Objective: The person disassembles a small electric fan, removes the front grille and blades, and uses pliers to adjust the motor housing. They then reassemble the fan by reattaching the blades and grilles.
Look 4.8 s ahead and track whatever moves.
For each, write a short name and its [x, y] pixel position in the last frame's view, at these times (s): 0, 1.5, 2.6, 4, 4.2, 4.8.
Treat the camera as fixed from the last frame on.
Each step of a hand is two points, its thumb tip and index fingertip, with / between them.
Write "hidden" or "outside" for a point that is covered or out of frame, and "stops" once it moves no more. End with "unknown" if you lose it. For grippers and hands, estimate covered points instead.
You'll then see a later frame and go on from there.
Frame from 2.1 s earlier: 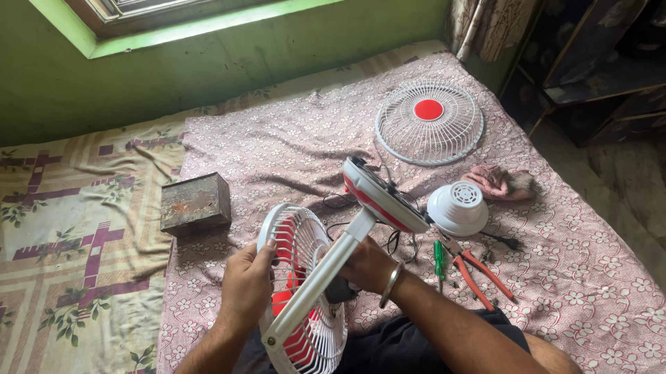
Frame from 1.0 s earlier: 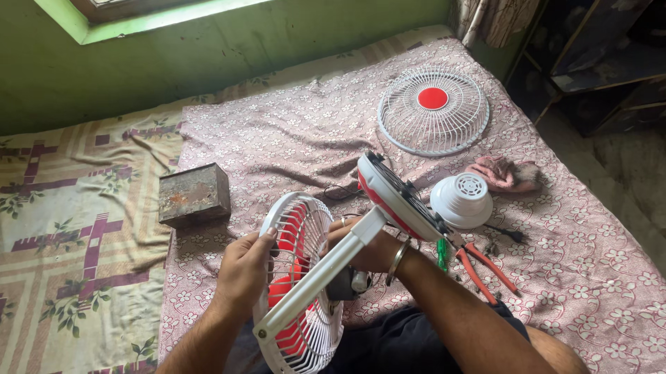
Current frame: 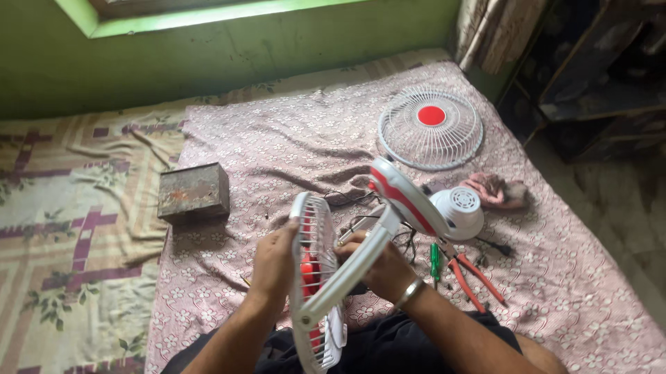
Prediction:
white and red electric fan: [341, 262] [346, 253] [384, 234] [337, 245] [331, 249] [337, 250]
left hand: [291, 226]/[310, 241] [301, 253]/[313, 250] [317, 270]/[321, 275] [308, 241]/[310, 234] [304, 248]/[310, 243] [307, 241]/[309, 235]
right hand: [345, 261]/[338, 251] [355, 267]/[360, 245] [396, 236]/[401, 223] [340, 252]/[337, 236] [326, 255]/[321, 236] [320, 262]/[317, 240]

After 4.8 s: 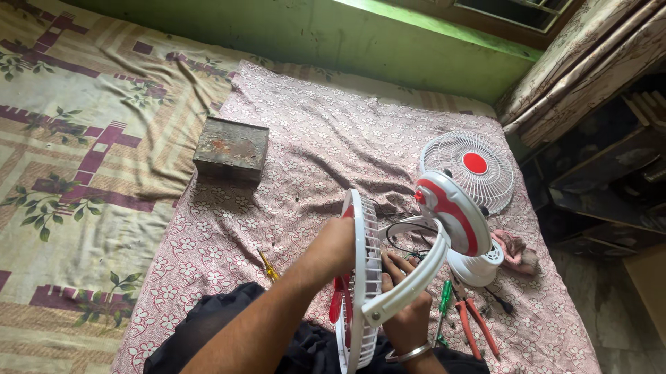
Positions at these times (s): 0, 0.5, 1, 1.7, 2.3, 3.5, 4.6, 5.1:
left hand: [364, 250]/[365, 245] [372, 255]/[373, 252] [368, 244]/[377, 251] [367, 257]/[367, 253] [367, 259]/[365, 254] [370, 257]/[364, 242] [364, 296]/[364, 289] [365, 298]/[363, 291]

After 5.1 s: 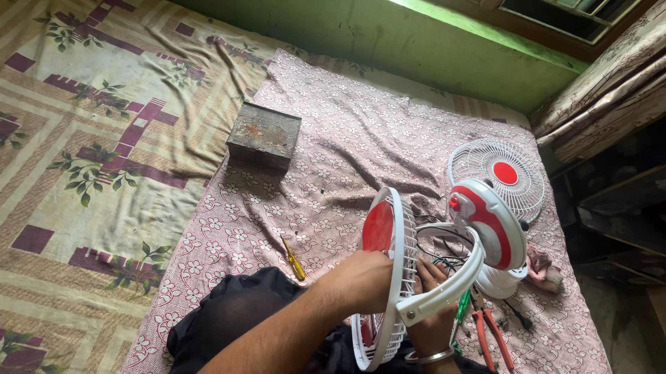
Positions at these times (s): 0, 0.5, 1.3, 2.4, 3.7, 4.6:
left hand: [392, 296]/[390, 288] [392, 298]/[393, 291] [386, 298]/[385, 283] [392, 247]/[398, 253] [395, 286]/[402, 268] [442, 196]/[417, 197]
right hand: [417, 281]/[419, 263] [416, 282]/[418, 263] [414, 280]/[416, 259] [409, 266]/[408, 250] [408, 262]/[410, 250] [423, 265]/[423, 250]

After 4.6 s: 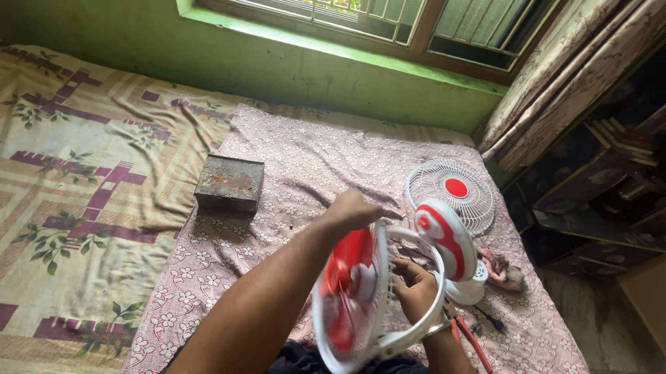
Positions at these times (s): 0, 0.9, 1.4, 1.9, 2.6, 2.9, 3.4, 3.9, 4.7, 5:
white and red electric fan: [380, 286] [384, 264] [386, 287] [374, 296] [380, 296] [400, 285] [387, 288] [388, 280] [402, 261] [389, 264]
left hand: [391, 212]/[372, 215] [348, 259]/[341, 265] [348, 303]/[341, 293] [338, 258]/[331, 241] [346, 268]/[341, 254] [355, 269]/[347, 252] [339, 277]/[332, 261] [331, 244]/[329, 257] [287, 223]/[289, 222] [295, 229]/[293, 227]
right hand: [391, 279]/[390, 264] [410, 356]/[404, 330] [352, 264]/[357, 246] [329, 305]/[352, 271] [364, 290]/[370, 265] [380, 280]/[390, 255] [370, 284]/[379, 259] [377, 278]/[384, 255] [391, 266]/[397, 241] [384, 268]/[388, 243]

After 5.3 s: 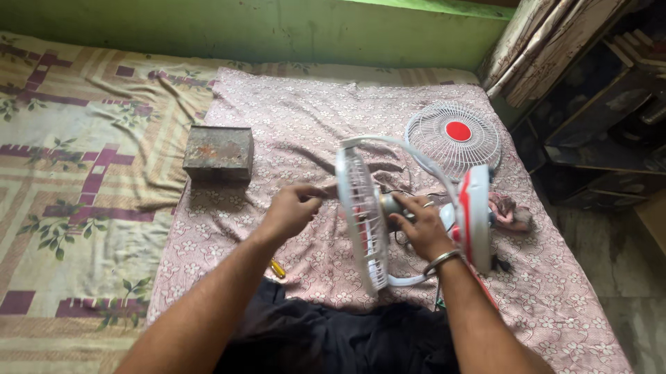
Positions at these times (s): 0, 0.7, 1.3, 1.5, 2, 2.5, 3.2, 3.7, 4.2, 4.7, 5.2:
white and red electric fan: [401, 213] [422, 215] [420, 221] [412, 231] [413, 227] [413, 227] [413, 227] [407, 230] [409, 227] [403, 224] [401, 226]
small dark screw: hidden hidden [332, 154] hidden hidden hidden hidden [386, 189] [387, 191] [383, 190] hidden
left hand: [320, 200]/[327, 196] [334, 203]/[336, 205] [332, 160]/[335, 156] [395, 189]/[399, 178] [395, 200]/[399, 185] [394, 203]/[397, 186] [399, 207]/[400, 191] [382, 199]/[381, 186] stops
right hand: [392, 218]/[394, 193] [417, 215]/[419, 193] [406, 223]/[411, 198] [401, 233]/[406, 207] [408, 198]/[399, 191] [412, 199]/[397, 198] [408, 207]/[400, 197] [396, 222]/[400, 213] [390, 219]/[392, 212] [388, 218]/[390, 211] [383, 223]/[389, 213]

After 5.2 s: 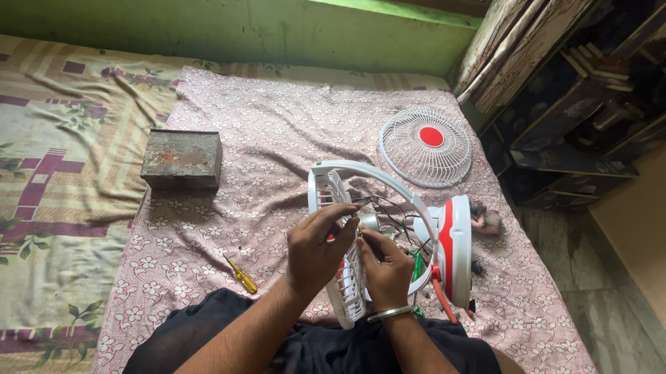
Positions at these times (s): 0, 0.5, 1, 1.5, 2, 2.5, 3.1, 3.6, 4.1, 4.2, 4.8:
left hand: [356, 221]/[353, 208] [279, 202]/[299, 203] [349, 223]/[345, 239] [339, 221]/[341, 236] [347, 226]/[349, 240] [347, 225]/[347, 241] [347, 227]/[349, 241] [351, 228]/[354, 238] [346, 225]/[350, 245] [343, 224]/[347, 246] [336, 225]/[344, 243]
right hand: [358, 242]/[364, 230] [364, 238]/[370, 231] [367, 237]/[371, 230] [370, 243]/[373, 231] [373, 238]/[369, 232] [379, 240]/[374, 233] [376, 243]/[370, 231] [377, 241]/[372, 232] [379, 234]/[375, 235] [386, 233]/[386, 225] [362, 246]/[367, 228]

